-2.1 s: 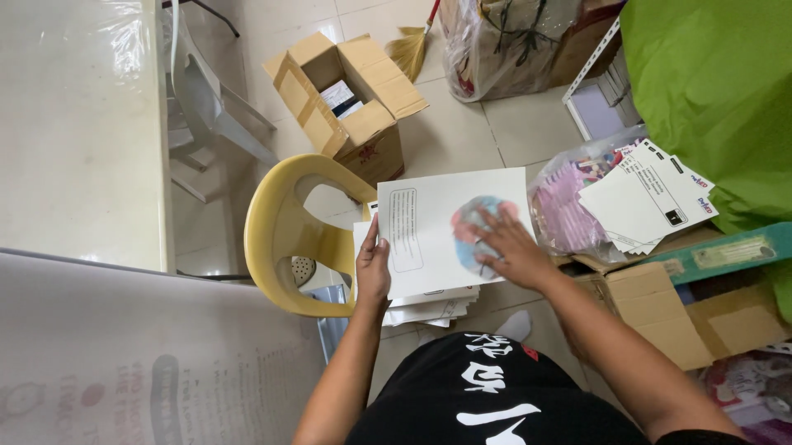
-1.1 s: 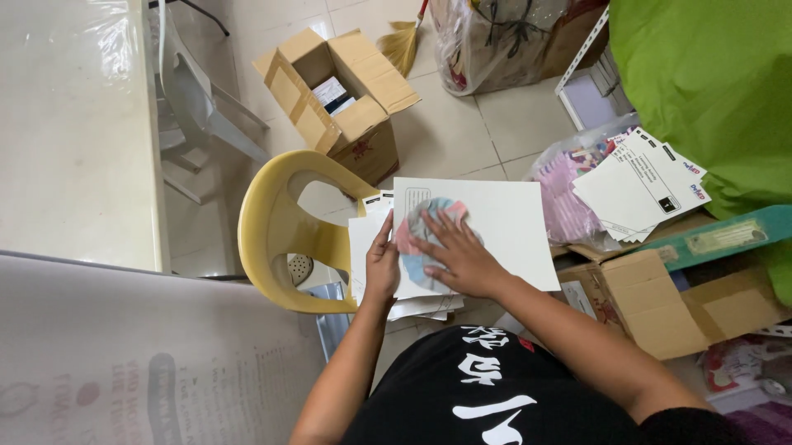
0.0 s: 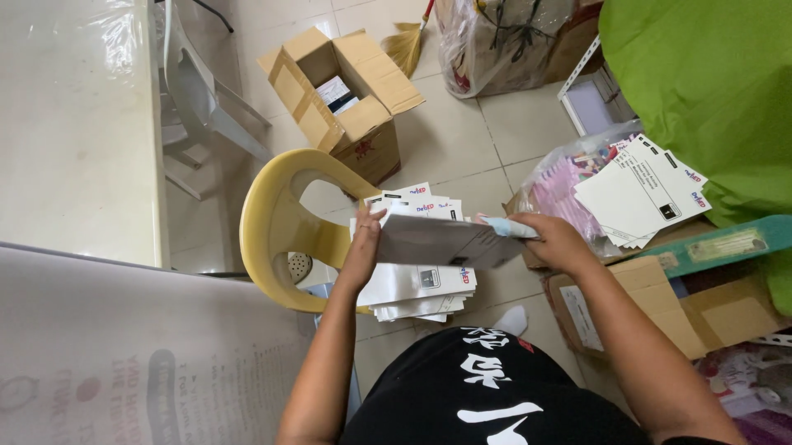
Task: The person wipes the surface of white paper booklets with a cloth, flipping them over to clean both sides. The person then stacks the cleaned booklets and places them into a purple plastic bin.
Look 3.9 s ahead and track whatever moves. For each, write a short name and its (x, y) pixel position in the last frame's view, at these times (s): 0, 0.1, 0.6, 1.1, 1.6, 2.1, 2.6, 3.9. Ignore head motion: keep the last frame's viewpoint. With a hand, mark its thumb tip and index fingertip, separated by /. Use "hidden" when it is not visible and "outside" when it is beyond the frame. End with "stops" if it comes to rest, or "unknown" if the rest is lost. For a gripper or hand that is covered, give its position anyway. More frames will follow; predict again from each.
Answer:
pink and blue cloth: (507, 227) (525, 220) (529, 188) (488, 184) (502, 199) (536, 191) (569, 185) (654, 229)
white paper booklet: (448, 242) (461, 236) (464, 232) (475, 230) (483, 201) (549, 182) (583, 152) (654, 190)
white paper booklet: (415, 274) (415, 274) (415, 274) (415, 274) (415, 274) (415, 274) (415, 274) (440, 209)
left hand: (377, 224)/(376, 209) (394, 238)/(397, 218) (406, 243)/(402, 207) (410, 244)/(406, 214) (427, 229)/(426, 204) (487, 212)/(482, 191) (538, 195)/(526, 175) (489, 227)/(477, 225)
right hand: (527, 243)/(510, 220) (532, 236)/(521, 215) (528, 209)/(538, 170) (462, 211)/(485, 175) (487, 216)/(505, 191) (531, 218)/(528, 183) (572, 210)/(561, 189) (650, 222)/(656, 219)

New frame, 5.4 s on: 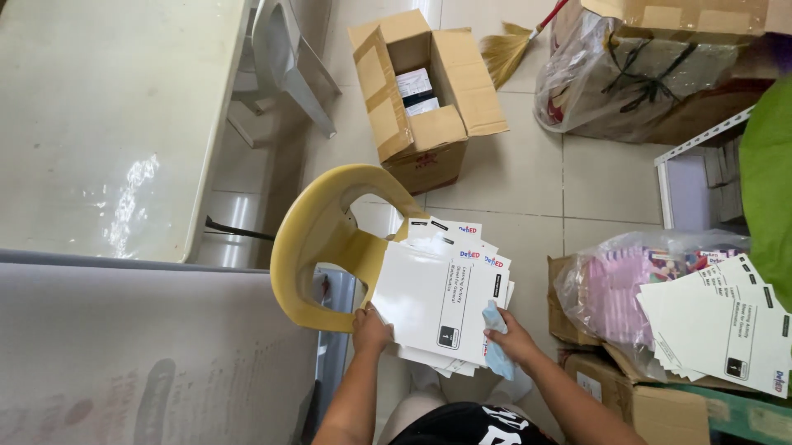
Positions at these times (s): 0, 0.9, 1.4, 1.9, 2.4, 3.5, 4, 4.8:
pink and blue cloth: (496, 340) (518, 345) (572, 335) (617, 329) (560, 300) (569, 275) (612, 285) (611, 281)
white paper booklet: (436, 303) (443, 313) (471, 298) (497, 285) (546, 291) (564, 300) (544, 288) (561, 304)
left hand: (391, 328)/(368, 305) (400, 320)/(388, 317) (426, 325)/(409, 328) (468, 294)/(444, 246) (500, 292)/(484, 250) (518, 286)/(515, 251) (496, 279)/(489, 244) (511, 285)/(509, 249)
right hand: (485, 330)/(495, 308) (512, 335)/(508, 323) (565, 329)/(564, 303) (613, 315)/(610, 301) (556, 317)/(570, 290) (559, 294)/(570, 254) (594, 313)/(604, 277) (591, 305)/(615, 266)

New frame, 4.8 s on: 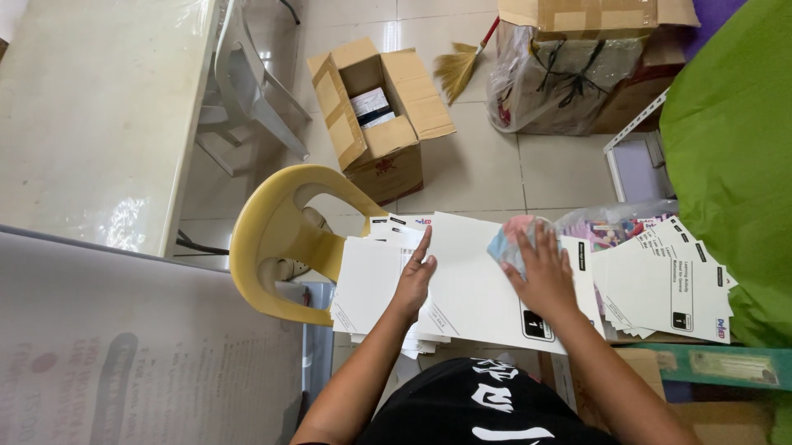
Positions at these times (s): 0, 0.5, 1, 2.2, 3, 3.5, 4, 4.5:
pink and blue cloth: (520, 242) (509, 264) (471, 280) (484, 246) (482, 256) (545, 239) (488, 277) (489, 257)
white paper booklet: (510, 282) (493, 266) (505, 263) (514, 254) (516, 255) (517, 267) (501, 249) (524, 274)
left hand: (435, 258)/(431, 228) (419, 253)/(410, 224) (430, 250)/(423, 222) (442, 237)/(436, 208) (446, 240)/(439, 211) (449, 243)/(446, 212) (426, 237)/(416, 208) (457, 244)/(454, 216)
right hand: (507, 266)/(522, 229) (489, 296)/(485, 261) (454, 313)/(446, 274) (462, 257)/(474, 220) (461, 265)/(469, 229) (523, 246)/(540, 216) (466, 300)/(463, 262) (473, 265)/(485, 230)

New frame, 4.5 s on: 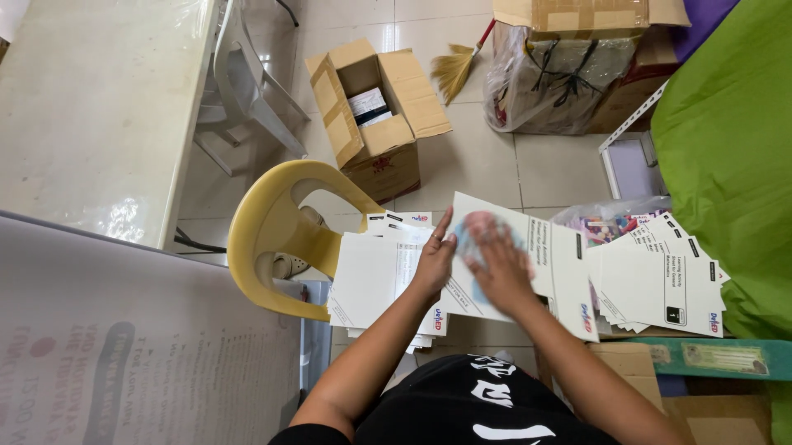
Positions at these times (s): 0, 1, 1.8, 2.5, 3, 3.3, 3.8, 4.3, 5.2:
pink and blue cloth: (485, 250) (477, 271) (492, 268) (483, 270) (468, 267) (508, 253) (457, 266) (472, 247) (460, 270)
white paper booklet: (520, 266) (511, 257) (490, 249) (486, 251) (505, 264) (487, 256) (493, 257) (501, 267) (503, 271)
left hand: (454, 236)/(451, 209) (442, 232)/(438, 205) (421, 231)/(416, 205) (416, 234)/(410, 208) (440, 238)/(438, 211) (425, 237)/(421, 211) (424, 236)/(419, 210) (433, 238)/(431, 213) (431, 242)/(429, 215)
right hand: (469, 257)/(481, 223) (460, 294)/(458, 256) (481, 288)/(476, 251) (470, 294)/(463, 257) (450, 282)/(454, 245) (494, 265)/(497, 234) (446, 292)/(440, 257) (456, 265)/(458, 232) (447, 296)/(438, 263)

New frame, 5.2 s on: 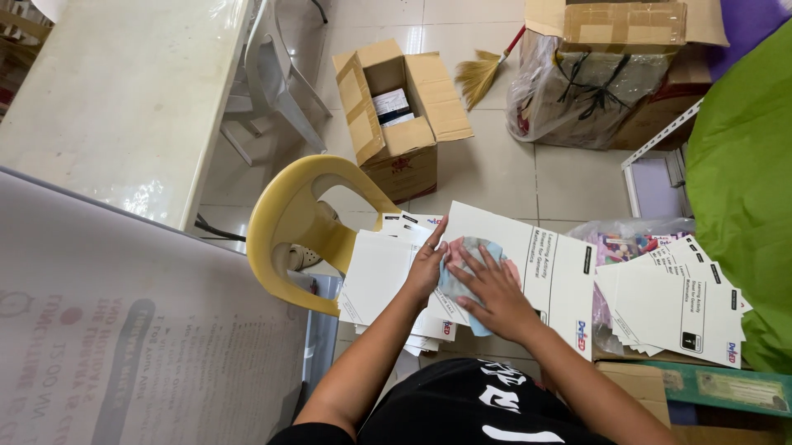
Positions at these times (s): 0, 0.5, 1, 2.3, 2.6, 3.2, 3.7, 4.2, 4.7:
pink and blue cloth: (473, 274) (471, 278) (512, 272) (485, 247) (523, 231) (515, 239) (521, 241) (506, 250) (474, 263)
white paper booklet: (516, 279) (511, 272) (484, 257) (515, 250) (510, 251) (517, 257) (488, 249) (508, 261) (507, 256)
left hand: (445, 244)/(446, 218) (443, 240)/(442, 215) (435, 238)/(420, 218) (435, 248)/(429, 218) (431, 247)/(427, 216) (439, 249)/(437, 218) (417, 249)/(413, 220) (436, 254)/(433, 225) (434, 251)/(431, 222)
right hand: (458, 298)/(451, 266) (456, 298)/(452, 264) (531, 287)/(511, 263) (464, 282)/(467, 239) (495, 241)/(522, 208) (489, 250)/(506, 219) (498, 259)/(510, 226) (482, 270)/(487, 231) (453, 290)/(452, 252)

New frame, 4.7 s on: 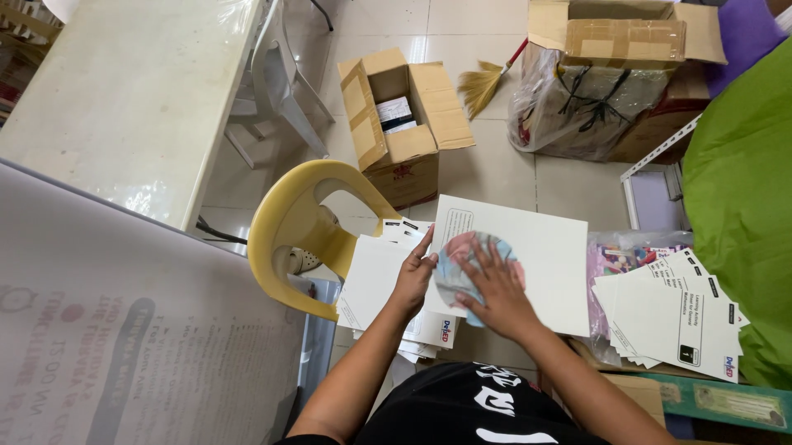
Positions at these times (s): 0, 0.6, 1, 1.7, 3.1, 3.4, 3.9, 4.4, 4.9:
pink and blue cloth: (476, 271) (483, 253) (515, 265) (535, 267) (583, 285) (494, 272) (456, 274) (555, 263) (551, 256)
white paper booklet: (510, 265) (524, 285) (497, 260) (490, 257) (476, 266) (521, 268) (498, 244) (489, 249) (480, 252)
left hand: (437, 258)/(435, 229) (446, 269)/(449, 240) (435, 257)/(435, 230) (421, 252)/(421, 226) (433, 285)/(430, 255) (460, 282)/(464, 259) (441, 271)/(446, 247) (427, 268)/(431, 251) (419, 255)/(408, 224)
right hand: (456, 297)/(455, 259) (458, 285)/(463, 242) (497, 278)/(511, 244) (520, 274)/(555, 244) (596, 277)/(594, 269) (488, 287)/(504, 246) (457, 302)/(461, 258) (552, 262)/(557, 248) (553, 257)/(567, 240)

